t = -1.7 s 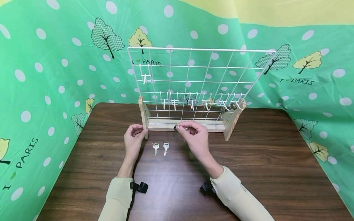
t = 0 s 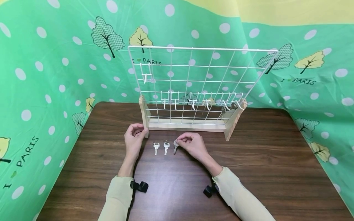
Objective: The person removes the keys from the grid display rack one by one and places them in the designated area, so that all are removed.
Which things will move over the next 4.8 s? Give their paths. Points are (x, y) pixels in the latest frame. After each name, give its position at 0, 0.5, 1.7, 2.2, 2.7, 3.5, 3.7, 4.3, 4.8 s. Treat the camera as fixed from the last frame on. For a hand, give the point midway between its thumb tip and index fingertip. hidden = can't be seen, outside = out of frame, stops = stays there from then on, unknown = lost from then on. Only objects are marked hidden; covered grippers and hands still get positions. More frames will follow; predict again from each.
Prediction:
right hand: (181, 142) (182, 143) (183, 144) (183, 143) (184, 141) (185, 138) (187, 134) (191, 128) (195, 122)

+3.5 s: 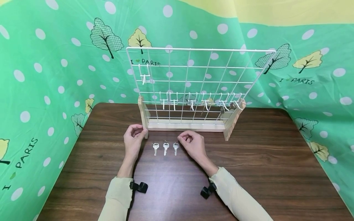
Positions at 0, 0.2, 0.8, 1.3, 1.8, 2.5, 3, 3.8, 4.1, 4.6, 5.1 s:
silver key with ring: (191, 107) (191, 107) (191, 107) (191, 107) (191, 107) (191, 107) (191, 107) (190, 110) (190, 113) (188, 117) (190, 118)
right hand: (184, 138) (186, 135) (191, 128) (194, 122) (197, 113) (195, 109) (195, 108) (197, 109) (196, 111) (196, 111) (198, 114)

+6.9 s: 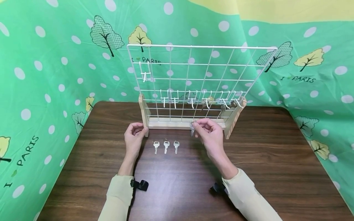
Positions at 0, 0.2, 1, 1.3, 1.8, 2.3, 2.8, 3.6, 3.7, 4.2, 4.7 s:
silver key with ring: (192, 128) (193, 131) (190, 139) (189, 141) (187, 145) stops
right hand: (199, 124) (200, 128) (197, 136) (196, 138) (193, 141) stops

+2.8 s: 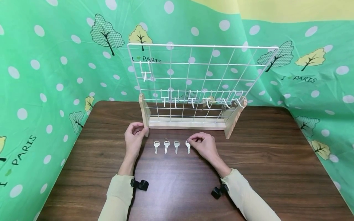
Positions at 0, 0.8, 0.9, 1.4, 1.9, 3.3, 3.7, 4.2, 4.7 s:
right hand: (194, 141) (193, 142) (193, 142) (194, 142) (194, 141) (201, 129) (204, 124) (208, 118) (207, 111)

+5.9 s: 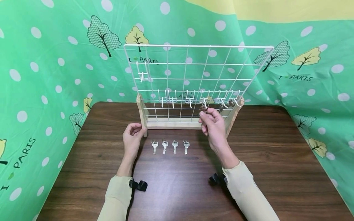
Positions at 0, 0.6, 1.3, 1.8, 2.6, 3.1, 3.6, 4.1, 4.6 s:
silver key with ring: (202, 109) (201, 116) (202, 116) (200, 120) (201, 129) (201, 135) (199, 138) (198, 143) (197, 144)
right hand: (207, 112) (209, 114) (210, 113) (207, 117) (208, 127) (208, 132) (205, 135) (204, 140) (203, 142)

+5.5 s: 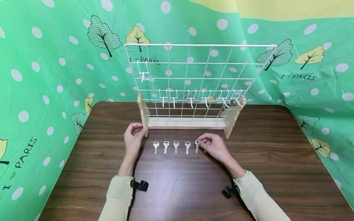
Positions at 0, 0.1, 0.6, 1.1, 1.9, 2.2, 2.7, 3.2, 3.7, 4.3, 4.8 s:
right hand: (203, 143) (204, 143) (203, 143) (206, 144) (202, 146) (202, 145) (204, 141) (212, 129) (221, 120) (226, 114) (228, 113)

